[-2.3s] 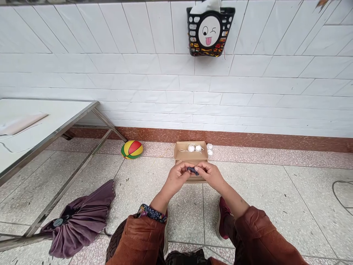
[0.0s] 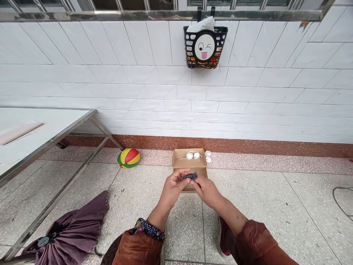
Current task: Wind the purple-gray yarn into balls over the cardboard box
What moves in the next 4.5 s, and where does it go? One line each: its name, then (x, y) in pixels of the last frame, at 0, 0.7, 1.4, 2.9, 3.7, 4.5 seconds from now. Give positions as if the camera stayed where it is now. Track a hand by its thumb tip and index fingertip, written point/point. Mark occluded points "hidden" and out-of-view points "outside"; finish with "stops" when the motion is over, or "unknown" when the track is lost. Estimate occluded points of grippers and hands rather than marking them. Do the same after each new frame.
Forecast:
small purple-gray yarn ball: (190, 177) (189, 177) (189, 176) (193, 184) (191, 177) (198, 185)
left hand: (191, 180)/(189, 173) (189, 181)/(188, 168) (190, 179)/(187, 168) (194, 184)/(190, 171) (192, 178)/(186, 165) (198, 186)/(193, 168)
right hand: (192, 182)/(189, 184) (190, 188)/(187, 191) (192, 185)/(190, 187) (197, 177)/(195, 180) (193, 186)/(191, 189) (199, 178)/(197, 182)

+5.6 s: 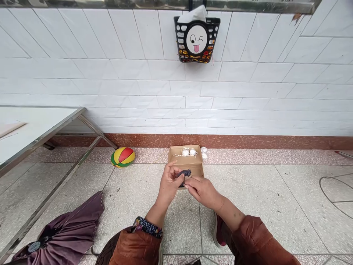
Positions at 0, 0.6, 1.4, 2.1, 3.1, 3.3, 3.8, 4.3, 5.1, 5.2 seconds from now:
small purple-gray yarn ball: (185, 174) (192, 183) (189, 173) (188, 173) (193, 180) (186, 175) (186, 173) (186, 174) (192, 179) (188, 174)
left hand: (186, 175)/(179, 162) (193, 183)/(189, 166) (188, 175)/(183, 162) (187, 176)/(182, 164) (190, 181)/(187, 168) (185, 176)/(182, 166) (185, 175)/(180, 164) (185, 176)/(179, 164) (189, 180)/(186, 169) (186, 175)/(181, 165)
right hand: (188, 184)/(186, 186) (195, 175)/(193, 178) (191, 182)/(189, 186) (191, 182)/(189, 184) (191, 175)/(189, 179) (187, 186)/(185, 189) (186, 186)/(183, 189) (187, 182)/(185, 186) (194, 174)/(192, 178) (189, 183)/(186, 186)

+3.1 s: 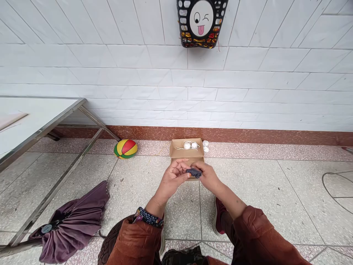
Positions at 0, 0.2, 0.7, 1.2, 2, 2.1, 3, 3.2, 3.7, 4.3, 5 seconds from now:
small purple-gray yarn ball: (194, 173) (187, 168) (187, 166) (187, 167) (193, 172) (189, 167) (197, 174) (191, 168) (193, 176) (190, 168) (193, 171)
left hand: (191, 174)/(188, 161) (186, 169)/(183, 158) (186, 168)/(181, 157) (186, 169)/(180, 157) (190, 173)/(187, 162) (187, 168)/(182, 158) (197, 177)/(194, 171) (192, 172)/(189, 165) (196, 178)/(193, 174) (192, 173)/(190, 166) (195, 175)/(190, 165)
right hand: (192, 168)/(190, 172) (188, 179)/(185, 182) (186, 179)/(184, 182) (188, 175)/(186, 179) (195, 167)/(193, 171) (189, 176)/(186, 178) (196, 166)/(195, 169) (194, 170)/(191, 172) (194, 172)/(193, 175) (194, 176)/(192, 179) (195, 168)/(194, 172)

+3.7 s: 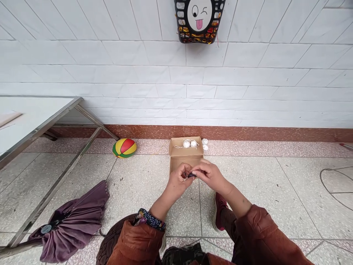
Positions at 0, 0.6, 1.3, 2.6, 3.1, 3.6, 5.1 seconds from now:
small purple-gray yarn ball: (192, 174) (189, 167) (192, 169) (195, 175) (198, 173) stops
left hand: (196, 177)/(192, 173) (192, 172)/(189, 165) (194, 174)/(189, 164) (194, 175)/(188, 161) (199, 178)/(195, 173) (200, 179)/(193, 175) (198, 176)/(193, 163)
right hand: (193, 171)/(192, 173) (193, 174)/(192, 178) (195, 167)/(193, 171) (195, 167)/(194, 171) (198, 161)/(199, 166) (196, 163)/(198, 167) (195, 166)/(195, 171)

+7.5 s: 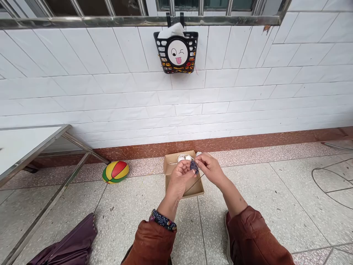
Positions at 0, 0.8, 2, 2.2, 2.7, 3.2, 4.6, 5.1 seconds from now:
small purple-gray yarn ball: (194, 166) (184, 173) (184, 165) (187, 168) (188, 166) (194, 176) (186, 168) (199, 179)
left hand: (197, 170)/(192, 163) (186, 176)/(181, 164) (186, 169)/(182, 157) (189, 173)/(186, 159) (190, 170)/(186, 157) (195, 181)/(193, 162) (188, 170)/(184, 159) (200, 183)/(198, 162)
right hand: (196, 161)/(194, 164) (186, 162)/(183, 165) (190, 176)/(190, 181) (191, 180)/(190, 184) (193, 174)/(193, 178) (198, 167)/(197, 170) (190, 180)/(192, 184) (199, 166)/(200, 170)

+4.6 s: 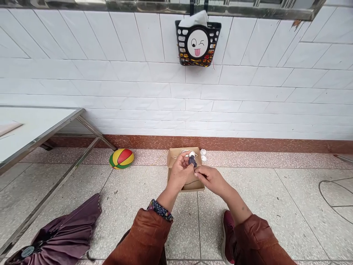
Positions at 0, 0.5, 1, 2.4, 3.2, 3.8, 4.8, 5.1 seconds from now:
small purple-gray yarn ball: (192, 162) (205, 174) (195, 164) (201, 173) (196, 166) (196, 164) (194, 166) (207, 180)
left hand: (195, 164)/(192, 153) (207, 178)/(206, 157) (197, 166)/(197, 158) (203, 178)/(203, 162) (197, 170)/(197, 163) (197, 167)/(193, 162) (196, 170)/(192, 158) (205, 183)/(205, 164)
right hand: (196, 174)/(197, 179) (207, 162)/(206, 166) (199, 174)/(201, 180) (203, 167)/(200, 169) (200, 173)/(199, 177) (198, 171)/(198, 175) (198, 176)/(199, 180) (207, 164)/(205, 167)

